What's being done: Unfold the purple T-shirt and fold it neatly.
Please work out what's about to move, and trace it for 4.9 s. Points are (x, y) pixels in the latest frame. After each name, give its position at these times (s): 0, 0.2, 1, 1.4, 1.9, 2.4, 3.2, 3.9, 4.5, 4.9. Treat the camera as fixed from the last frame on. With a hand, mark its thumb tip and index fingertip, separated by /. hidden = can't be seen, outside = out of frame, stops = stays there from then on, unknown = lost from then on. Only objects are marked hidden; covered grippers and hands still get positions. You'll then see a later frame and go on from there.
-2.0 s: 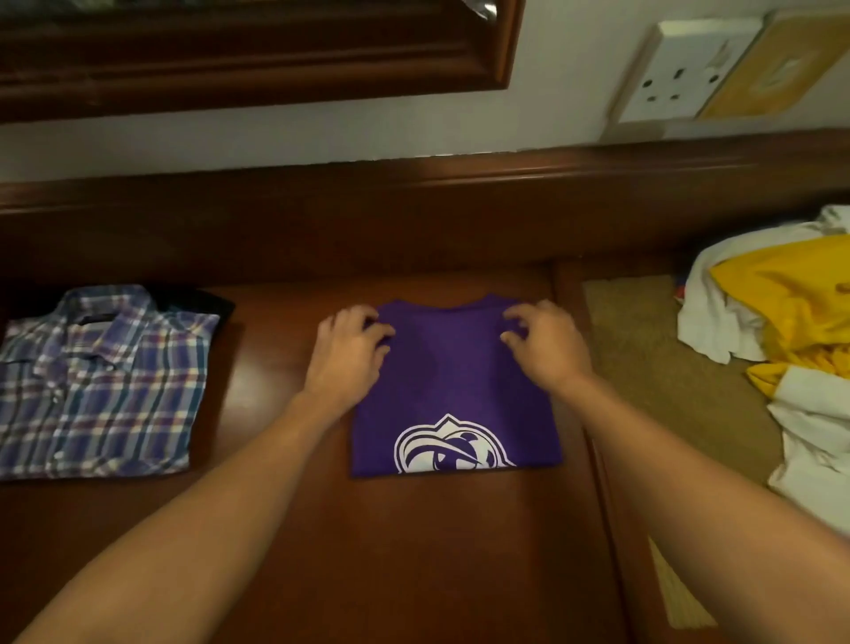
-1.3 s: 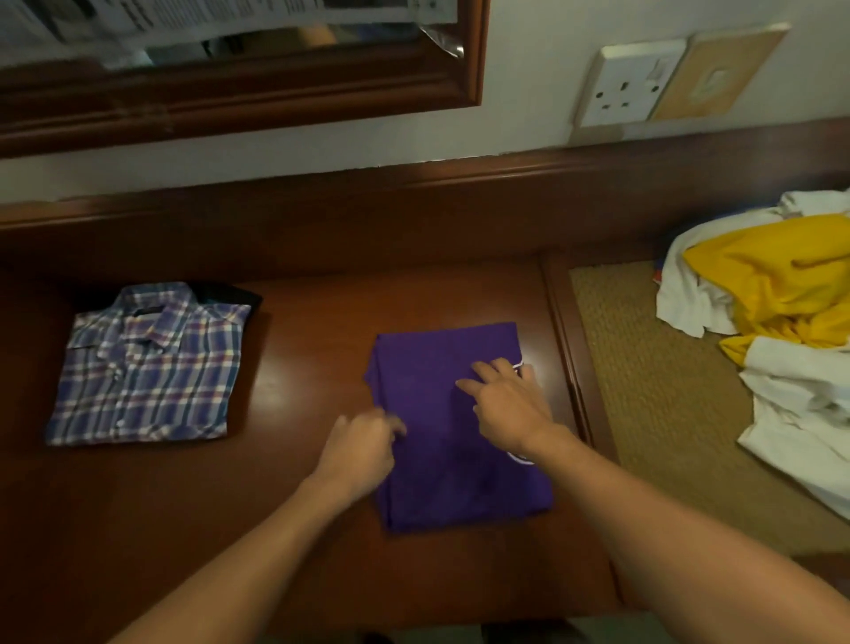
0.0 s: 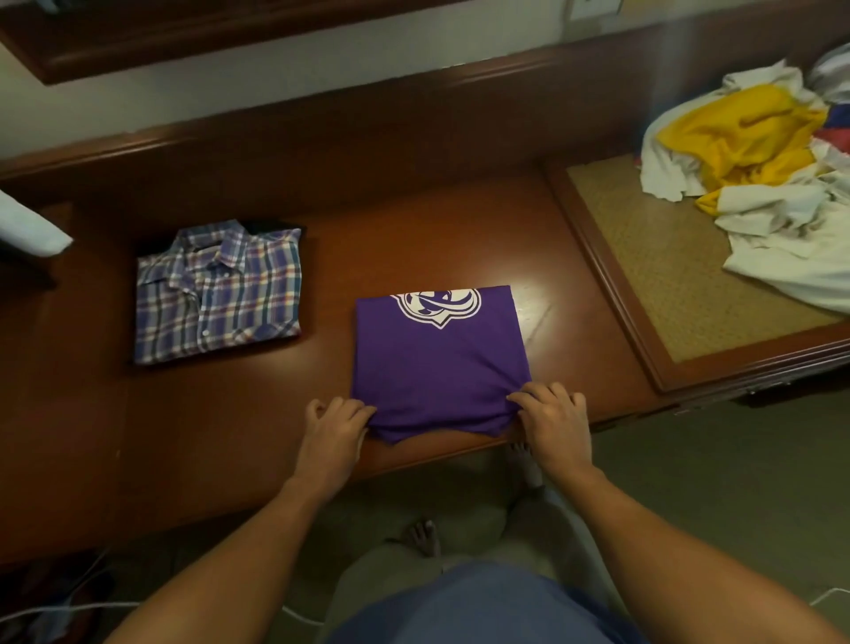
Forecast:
purple T-shirt: (441, 364) (441, 371) (414, 387) (414, 328) (420, 328) (418, 309) (424, 308) (365, 289) (200, 292) (205, 274)
left hand: (361, 442)/(371, 416) (365, 443)/(372, 427) (312, 334)/(320, 341) (338, 256)/(345, 260) (360, 258)/(363, 256) (365, 231)/(365, 229) (373, 270)/(367, 267) (295, 282)/(289, 264) (102, 282)/(88, 271) (119, 252)/(107, 240)
right hand: (526, 413)/(515, 404) (524, 411)/(514, 404) (523, 341)/(514, 345) (490, 259)/(485, 266) (478, 259)/(476, 260) (476, 244)/(477, 240) (476, 269)/(488, 268) (415, 264)/(425, 250) (243, 246)/(266, 225) (242, 227)/(261, 212)

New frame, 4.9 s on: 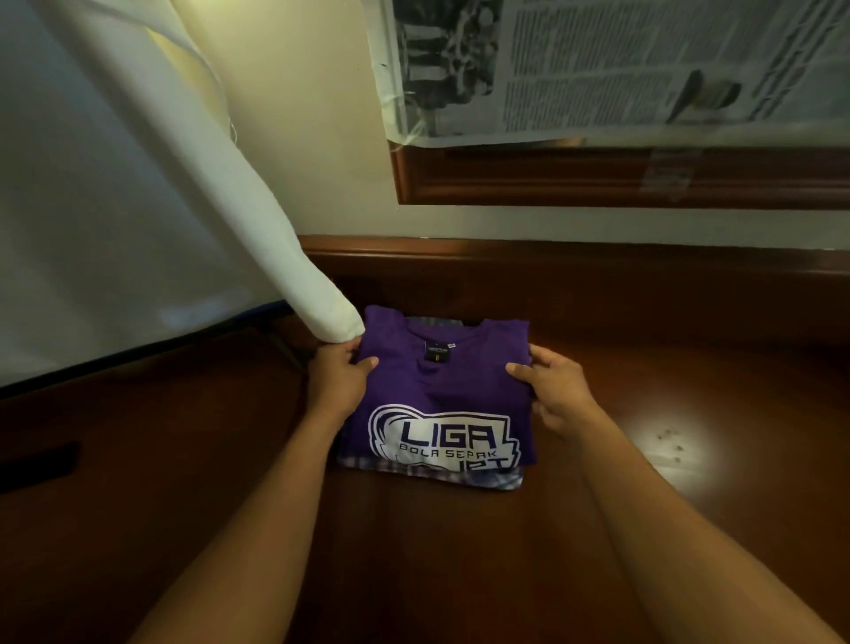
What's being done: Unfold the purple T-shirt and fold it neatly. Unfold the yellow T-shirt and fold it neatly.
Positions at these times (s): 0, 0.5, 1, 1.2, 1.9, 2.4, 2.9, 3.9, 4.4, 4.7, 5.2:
left hand: (376, 358)/(361, 335) (384, 403)/(365, 388) (358, 406)/(355, 394) (354, 431)/(344, 404) (431, 423)/(410, 370) (451, 467)/(429, 418) outside outside outside outside outside
right hand: (506, 365)/(518, 345) (502, 403)/(523, 372) (496, 417)/(515, 373) (497, 439)/(517, 397) (439, 422)/(458, 375) (489, 454)/(510, 405) outside outside outside outside outside

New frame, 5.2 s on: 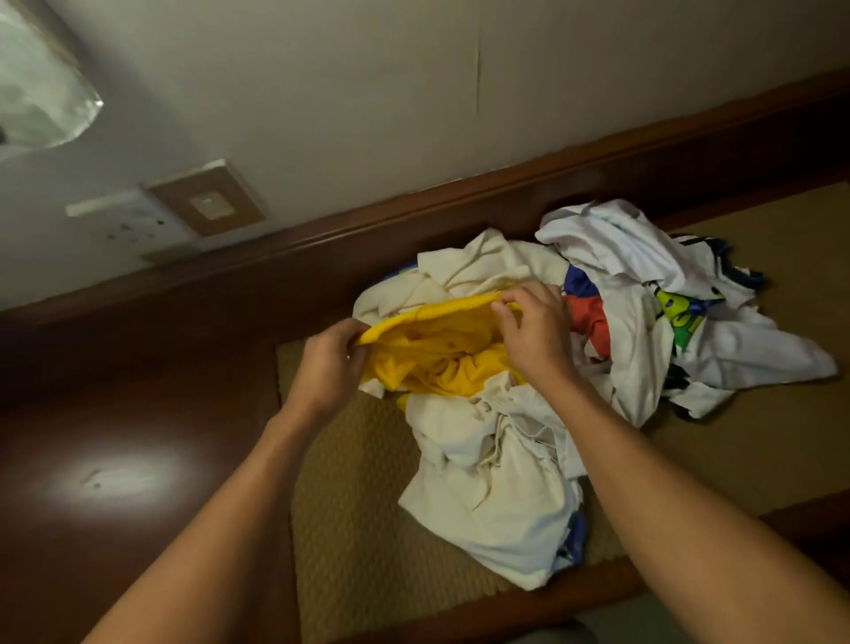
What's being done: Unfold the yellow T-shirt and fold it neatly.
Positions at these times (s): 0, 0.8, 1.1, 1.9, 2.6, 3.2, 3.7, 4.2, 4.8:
yellow T-shirt: (436, 345) (60, 618) outside outside outside hidden hidden hidden outside
left hand: (366, 347)/(378, 343) outside outside outside unknown
right hand: (498, 304)/(500, 305) (103, 589)/(118, 584) outside (120, 510)/(144, 514) unknown

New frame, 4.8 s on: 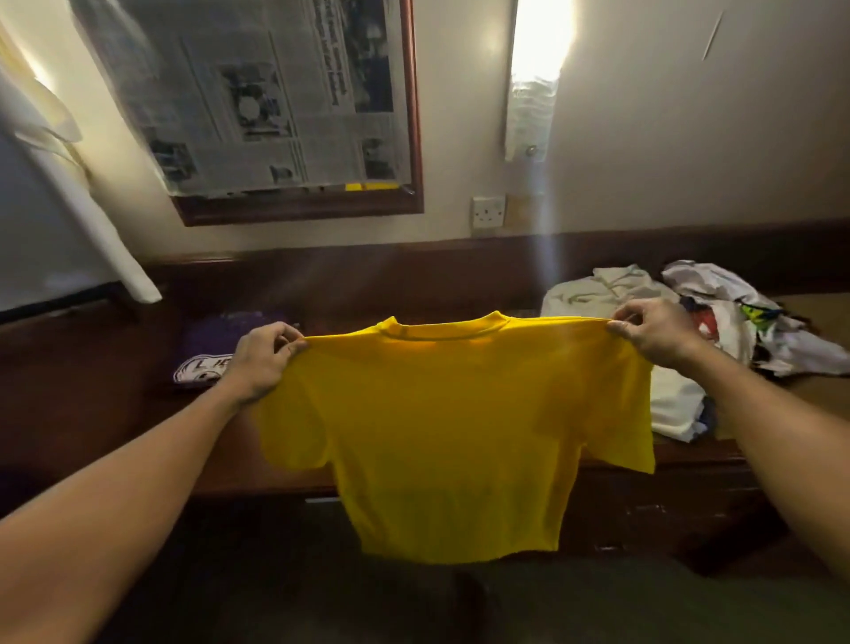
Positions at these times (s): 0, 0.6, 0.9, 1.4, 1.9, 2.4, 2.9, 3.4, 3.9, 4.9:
yellow T-shirt: (454, 436) (457, 403) (456, 402) (456, 403) (454, 396) (461, 399) (458, 404) (460, 398) (456, 379) (456, 379)
pile of mostly white clothes: (711, 325) (711, 325) (711, 325) (711, 325) (711, 325) (711, 325) (711, 325) (711, 325) (711, 325) (685, 352)
left hand: (303, 347)/(301, 345) (346, 303)/(344, 302) (356, 295)/(353, 296) (370, 307)/(366, 309) (400, 341)/(392, 326) (415, 372)/(408, 358) (354, 453)/(354, 454) (372, 430)/(369, 421) (463, 365)/(461, 347) (548, 339)/(536, 325)
right hand: (608, 325)/(609, 325) (556, 286)/(556, 288) (540, 284)/(540, 286) (527, 297)/(526, 301) (494, 326)/(500, 314) (517, 359)/(519, 352) (567, 409)/(571, 410) (558, 394)/(566, 382) (605, 345)/(611, 323) (669, 314)/(653, 308)

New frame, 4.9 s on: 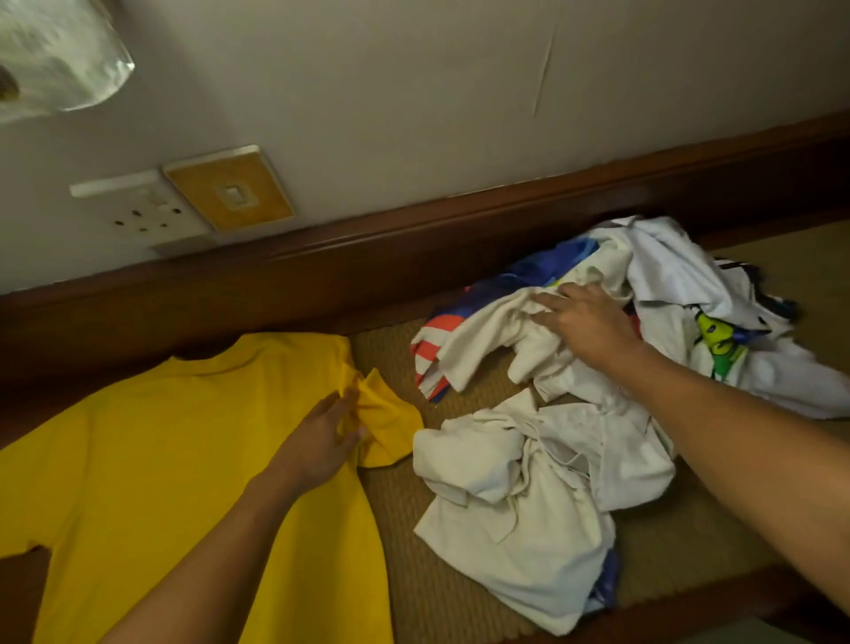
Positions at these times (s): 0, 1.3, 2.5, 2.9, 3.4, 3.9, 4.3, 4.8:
yellow T-shirt: (206, 478) (206, 478) (237, 513) (228, 526) (212, 560) (212, 560) (212, 559) (215, 554)
pile of mostly white clothes: (598, 378) (631, 381) (433, 412) stops
left hand: (363, 429)/(352, 387) (318, 431)/(323, 405) (121, 478)/(109, 443) (129, 469)/(122, 434) outside outside outside outside
right hand: (571, 340)/(548, 327) (456, 414)/(443, 385) (358, 398)/(388, 361) (308, 436)/(323, 398) (221, 528)/(218, 483) outside outside outside

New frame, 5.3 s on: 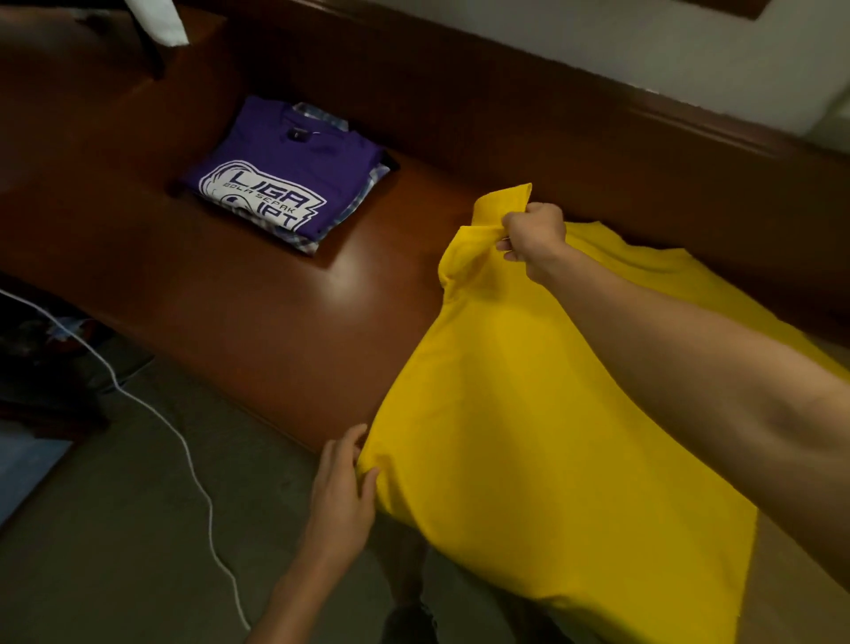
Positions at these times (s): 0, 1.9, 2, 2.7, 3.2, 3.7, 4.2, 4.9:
yellow T-shirt: (591, 412) (623, 441) (626, 441) (610, 433) (620, 431) (601, 408) (617, 412) (660, 419)
left hand: (374, 465)/(369, 427) (479, 568)/(476, 555) (491, 575)/(486, 560) (456, 558)/(446, 537) (485, 425)/(471, 406) (542, 286)/(528, 287) (563, 278)/(572, 251) (732, 368)/(735, 351)
right hand: (512, 216)/(508, 218) (674, 305)/(670, 291) (685, 309)/(682, 293) (678, 337)/(677, 329) (643, 355)/(632, 314) (643, 368)/(639, 350) (654, 388)/(637, 365) (822, 539)/(838, 535)

